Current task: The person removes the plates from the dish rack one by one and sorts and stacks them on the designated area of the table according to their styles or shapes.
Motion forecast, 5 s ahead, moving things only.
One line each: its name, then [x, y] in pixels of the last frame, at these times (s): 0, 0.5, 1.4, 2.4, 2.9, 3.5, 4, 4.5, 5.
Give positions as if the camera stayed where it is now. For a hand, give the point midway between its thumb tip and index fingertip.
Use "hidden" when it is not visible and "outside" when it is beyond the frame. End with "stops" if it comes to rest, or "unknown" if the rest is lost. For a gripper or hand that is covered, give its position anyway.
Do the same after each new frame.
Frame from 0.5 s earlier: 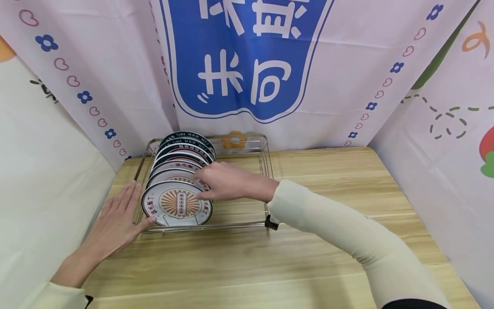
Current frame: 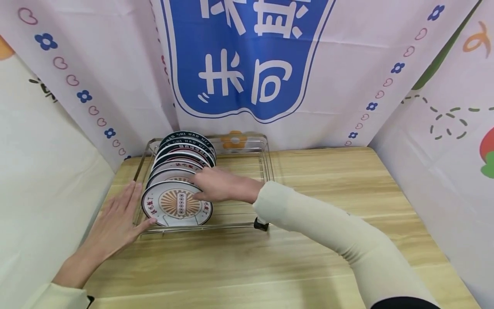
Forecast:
white plate with orange sunburst: [178, 203] [179, 202] [231, 145] [310, 133] [308, 153] [300, 165] [295, 166] [291, 167] [290, 168]
right hand: [188, 194] [190, 189] [249, 145] [321, 140] [318, 160] [309, 171] [304, 175] [297, 180] [301, 181]

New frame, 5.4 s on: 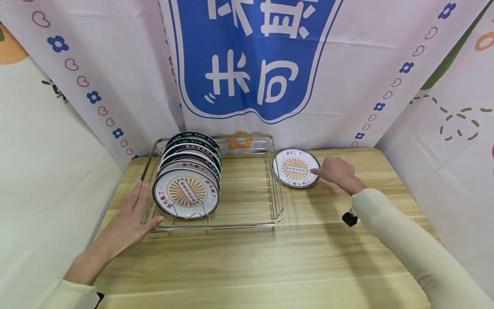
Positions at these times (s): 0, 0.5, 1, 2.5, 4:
white plate with orange sunburst: [186, 193] [186, 193] [186, 193] [185, 194] [231, 138]
right hand: [312, 174] [288, 159] [250, 163] [193, 182] [244, 132]

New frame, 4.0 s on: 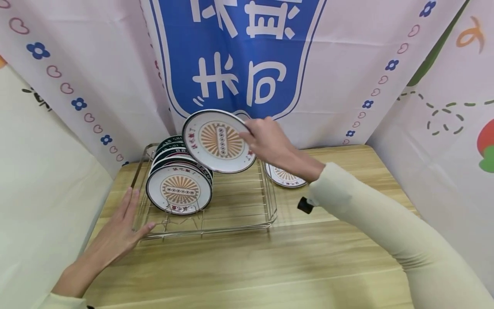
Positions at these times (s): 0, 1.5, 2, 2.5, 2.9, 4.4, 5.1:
white plate with orange sunburst: [221, 141] [312, 153] [310, 160] [303, 165] [295, 167] [288, 168] [288, 168]
right hand: [233, 134] [322, 152] [319, 158] [314, 168] [308, 172] [306, 157] [249, 142]

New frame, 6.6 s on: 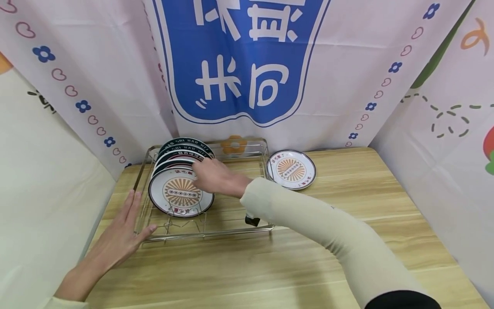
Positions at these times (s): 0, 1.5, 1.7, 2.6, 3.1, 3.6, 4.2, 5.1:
white plate with orange sunburst: [181, 192] [185, 187] [188, 183] [230, 126] [289, 102] [314, 130] [314, 155] [301, 167]
right hand: [192, 182] [197, 178] [202, 175] [245, 121] [302, 105] [323, 129] [322, 154] [313, 170]

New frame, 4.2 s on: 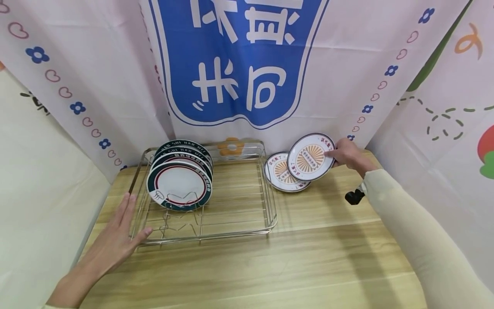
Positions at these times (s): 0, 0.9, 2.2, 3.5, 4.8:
white plate with orange sunburst: [311, 157] [299, 169] [288, 170] stops
right hand: [319, 156] [310, 172] [299, 177] [221, 144] [182, 173]

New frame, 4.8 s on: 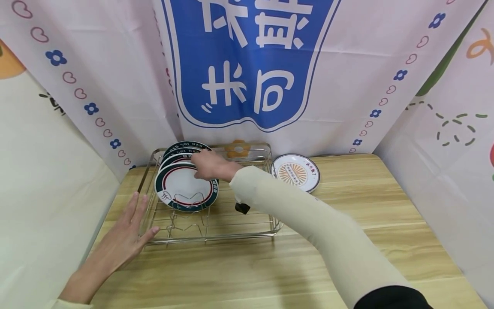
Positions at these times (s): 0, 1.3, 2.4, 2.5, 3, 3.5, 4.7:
green-rimmed plate with red ring: [187, 185] [220, 154] [360, 141] [363, 142] [374, 164] [366, 175] [353, 178]
right hand: [190, 174] [229, 147] [371, 141] [374, 143] [384, 171] [375, 182] [359, 191]

